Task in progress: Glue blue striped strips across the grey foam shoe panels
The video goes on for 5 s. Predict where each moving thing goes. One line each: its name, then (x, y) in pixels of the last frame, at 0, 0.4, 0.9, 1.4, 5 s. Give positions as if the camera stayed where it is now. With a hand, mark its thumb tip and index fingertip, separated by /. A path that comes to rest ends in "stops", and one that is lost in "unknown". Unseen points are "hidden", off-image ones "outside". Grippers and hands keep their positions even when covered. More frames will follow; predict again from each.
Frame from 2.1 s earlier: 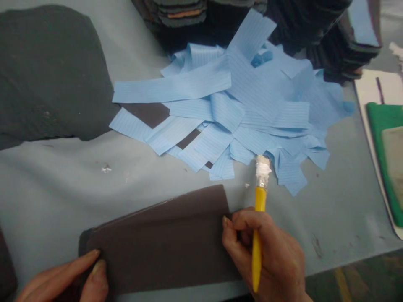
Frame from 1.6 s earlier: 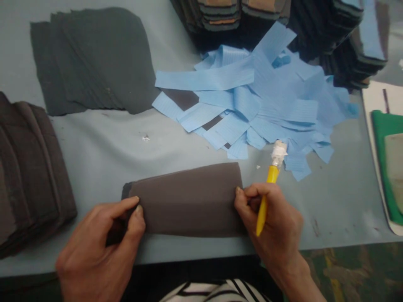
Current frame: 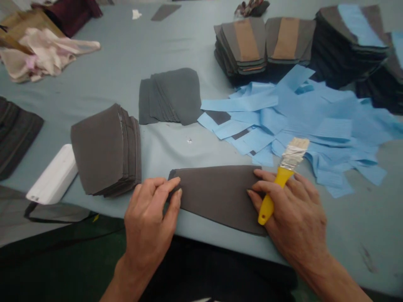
yellow-handled glue brush: (281, 179) (281, 179) (245, 182) (253, 176) hidden
left hand: (178, 190)/(182, 180) (221, 194)/(215, 166) (217, 191)/(216, 166) (217, 190)/(215, 166) (199, 238)/(216, 237)
right hand: (251, 188)/(255, 190) (252, 187)/(255, 190) (224, 194)/(222, 190) (226, 191)/(231, 181) unknown

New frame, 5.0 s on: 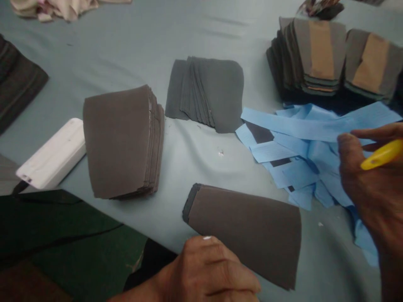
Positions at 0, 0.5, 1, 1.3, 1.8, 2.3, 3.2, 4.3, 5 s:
yellow-handled glue brush: hidden hidden (280, 235) (261, 237) (252, 236) (259, 245) (265, 228) (263, 247) (259, 270)
left hand: outside outside (269, 282)/(272, 250) (263, 275)/(264, 237) (268, 287)/(264, 238) (271, 295)/(264, 239) (272, 288)/(259, 234) (271, 285)/(263, 235) (264, 277)/(268, 240)

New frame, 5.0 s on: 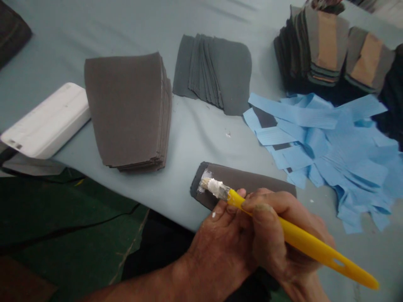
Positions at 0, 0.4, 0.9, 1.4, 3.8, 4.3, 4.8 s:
yellow-handled glue brush: (274, 222) (345, 242) outside (383, 252) (367, 101) outside hidden
blue striped strip: (292, 112) (292, 112) (292, 112) (292, 112) (292, 102) (315, 94) outside
left hand: (264, 241)/(270, 209) (270, 252)/(260, 210) (258, 237)/(261, 207) (250, 233)/(262, 205) unknown

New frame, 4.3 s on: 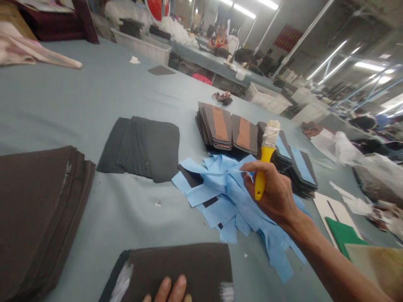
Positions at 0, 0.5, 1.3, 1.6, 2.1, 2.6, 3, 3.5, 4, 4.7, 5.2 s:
yellow-handled glue brush: (266, 159) (295, 235) outside outside hidden outside outside outside outside (170, 278) (165, 267)
blue striped strip: (214, 170) (228, 259) outside outside outside outside outside outside outside outside outside
right hand: (246, 175)/(246, 171) (245, 230)/(263, 223) outside outside outside outside outside outside outside (145, 300)/(159, 299) (142, 289)/(153, 286)

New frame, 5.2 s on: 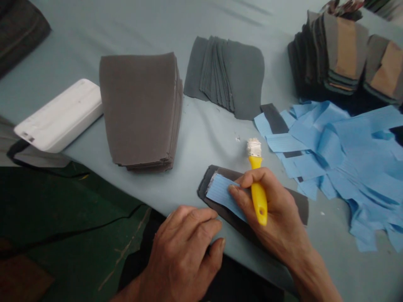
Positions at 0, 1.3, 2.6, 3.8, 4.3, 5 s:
yellow-handled glue brush: (258, 180) (254, 176) (252, 172) (327, 205) (343, 211) (338, 213)
blue striped strip: (242, 200) (245, 203) (250, 207) (249, 200) stops
left hand: (215, 233)/(224, 229) (209, 204)/(217, 192) (212, 193)/(217, 186) (208, 185)/(216, 169) stops
right hand: (233, 187)/(243, 189) (233, 185)/(237, 189) (229, 184)/(234, 187) (294, 211)/(307, 215) (312, 215)/(320, 218) (307, 218)/(317, 220)

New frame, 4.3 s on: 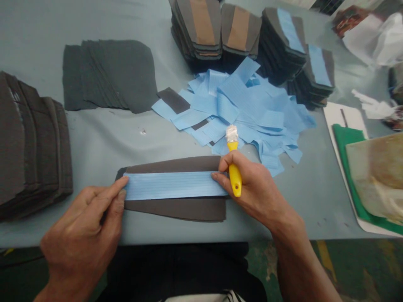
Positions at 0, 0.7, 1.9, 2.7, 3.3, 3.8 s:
yellow-handled glue brush: (234, 160) (235, 162) (218, 164) (250, 182) (246, 184) (251, 197)
blue striped strip: (176, 185) (176, 186) (173, 188) (184, 187) stops
left hand: (122, 196)/(124, 177) (122, 193)/(125, 177) (122, 195)/(126, 179) (118, 195)/(129, 181) (112, 196)/(118, 180) (125, 206)/(109, 187)
right hand: (217, 175)/(222, 174) (219, 178)/(224, 176) (205, 182)/(202, 191) (227, 200)/(227, 202) (222, 197)/(223, 201) (216, 215)/(226, 205)

